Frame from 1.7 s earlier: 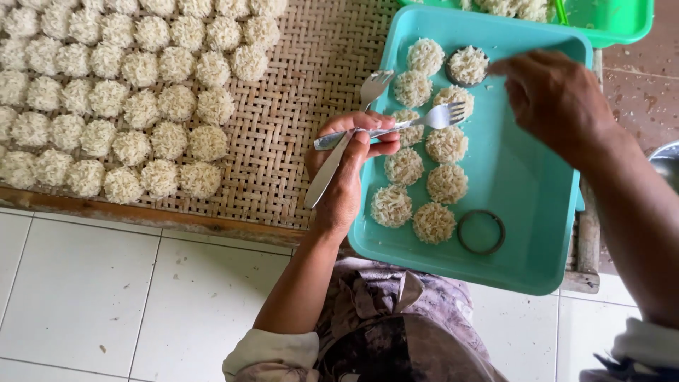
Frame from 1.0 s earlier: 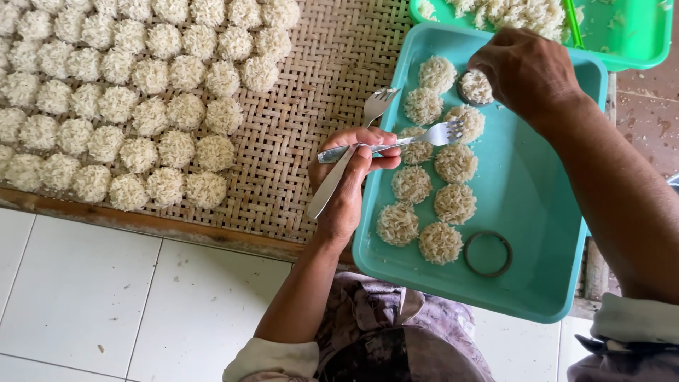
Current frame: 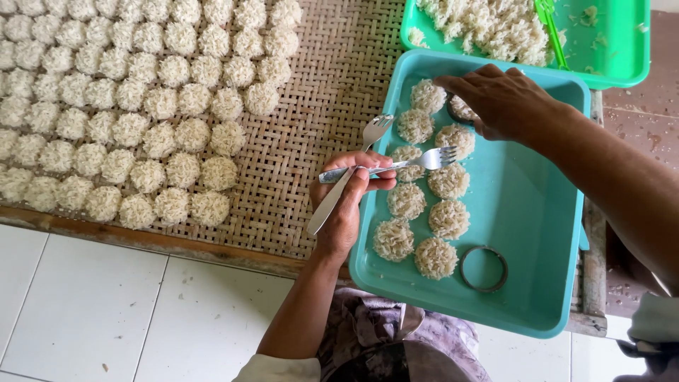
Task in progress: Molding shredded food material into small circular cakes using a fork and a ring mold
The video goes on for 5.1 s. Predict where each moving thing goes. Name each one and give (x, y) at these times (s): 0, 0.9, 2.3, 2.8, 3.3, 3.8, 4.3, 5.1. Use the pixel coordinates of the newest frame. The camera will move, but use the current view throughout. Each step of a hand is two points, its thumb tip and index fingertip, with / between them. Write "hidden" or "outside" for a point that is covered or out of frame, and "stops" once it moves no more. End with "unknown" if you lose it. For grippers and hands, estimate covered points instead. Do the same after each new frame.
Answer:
shiny metal fork: (390, 167) (394, 171) (440, 184) (442, 176) (429, 86) outside outside outside
shiny metal fork: (348, 177) (349, 183) (390, 192) (394, 183) (375, 96) outside outside outside
dark metal ring mold: (465, 108) (502, 125) (497, 226) stops
green plastic rice paddle: (552, 30) (552, 30) (552, 30) (552, 30) (552, 30) outside (661, 47) outside
left hand: (365, 172)/(374, 165) (366, 180)/(375, 170) (417, 184)/(419, 179) (418, 176)/(422, 172) (402, 85)/(409, 78) outside outside outside
right hand: (483, 129)/(439, 77) (519, 144)/(517, 134) unknown

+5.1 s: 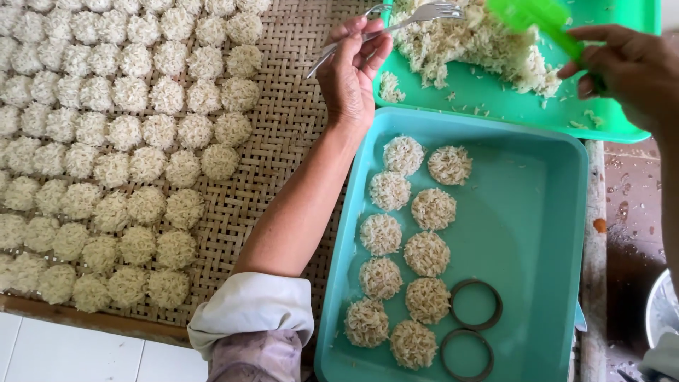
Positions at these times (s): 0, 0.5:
shiny metal fork: (390, 29) (409, 41)
shiny metal fork: (345, 42) (364, 48)
left hand: (361, 36)/(362, 21) (382, 45)/(386, 27)
right hand: (593, 49)/(575, 30) (501, 66)/(504, 13)

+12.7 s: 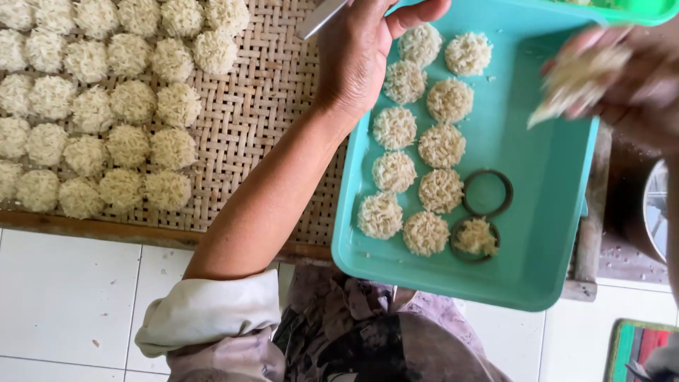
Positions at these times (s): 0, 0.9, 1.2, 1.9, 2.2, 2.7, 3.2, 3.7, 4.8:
shiny metal fork: hidden (477, 86) (502, 113) (550, 151) (530, 171) (500, 202) (499, 192) (507, 190) (526, 193)
shiny metal fork: hidden (424, 79) (471, 108) (565, 163) (580, 187) (617, 231) (611, 237) (614, 262) (583, 257)
clump of sticky rice: (578, 80) (487, 192) (505, 195) (505, 195) (505, 195) (505, 195) (515, 194) (508, 198) (505, 191)
right hand: (606, 79)/(575, 43) (505, 203)/(500, 196) (548, 198)/(525, 187) (526, 190)/(517, 182) (549, 211)/(603, 203) outside/(661, 242) (641, 237)/(643, 228) (625, 259)/(641, 255) (593, 246)/(603, 248)

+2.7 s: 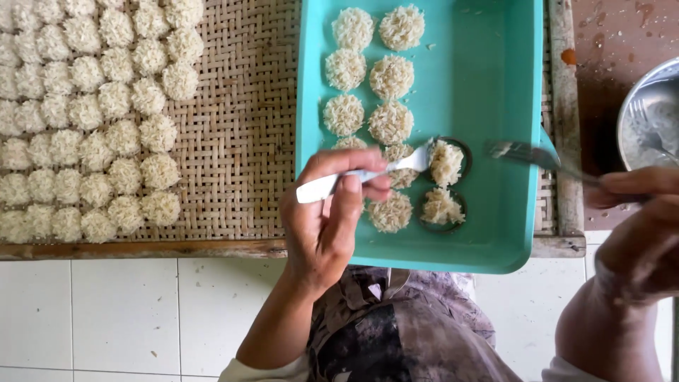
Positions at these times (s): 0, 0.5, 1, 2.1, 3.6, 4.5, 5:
shiny metal fork: (369, 175) (389, 164) (409, 159) (417, 158) (425, 148) (401, 149) (405, 147)
shiny metal fork: (573, 173) (544, 182) (561, 208) (531, 208) (555, 195) (523, 177) (527, 185)
left hand: (362, 179)/(373, 152) (378, 170)/(388, 166) (408, 160)/(416, 158) (412, 160)/(423, 157) (419, 148)/(428, 145) (393, 149)/(404, 148) (402, 148)/(410, 148)
right hand: (670, 186)/(628, 176) (567, 177)/(582, 166) (575, 202)/(586, 195) (544, 194)/(548, 194) (569, 198)/(574, 197) (526, 181)/(535, 181) (536, 190)/(546, 184)

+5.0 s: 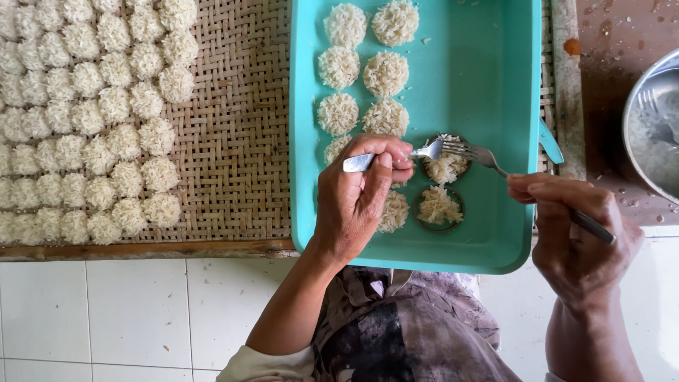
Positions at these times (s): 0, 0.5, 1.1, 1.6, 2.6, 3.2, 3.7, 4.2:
shiny metal fork: (396, 156) (395, 164) (405, 161) (382, 160) (377, 162) (382, 159) stops
shiny metal fork: (527, 189) (538, 193) (542, 197) (531, 179) (512, 179) (519, 178) (522, 177) (539, 183)
left hand: (392, 157)/(401, 156) (391, 166)/(401, 164) (399, 161)/(411, 158) (369, 163)/(384, 153) (369, 165)/(379, 162) (375, 160)/(385, 156) (379, 160)/(388, 158) (378, 162)/(390, 160)
right hand: (537, 194)/(546, 189) (549, 191)/(552, 193) (549, 189)/(555, 193) (544, 184)/(546, 182) (525, 185)/(529, 184) (528, 179)/(535, 177) (536, 184)/(541, 174) (561, 187)/(564, 177)

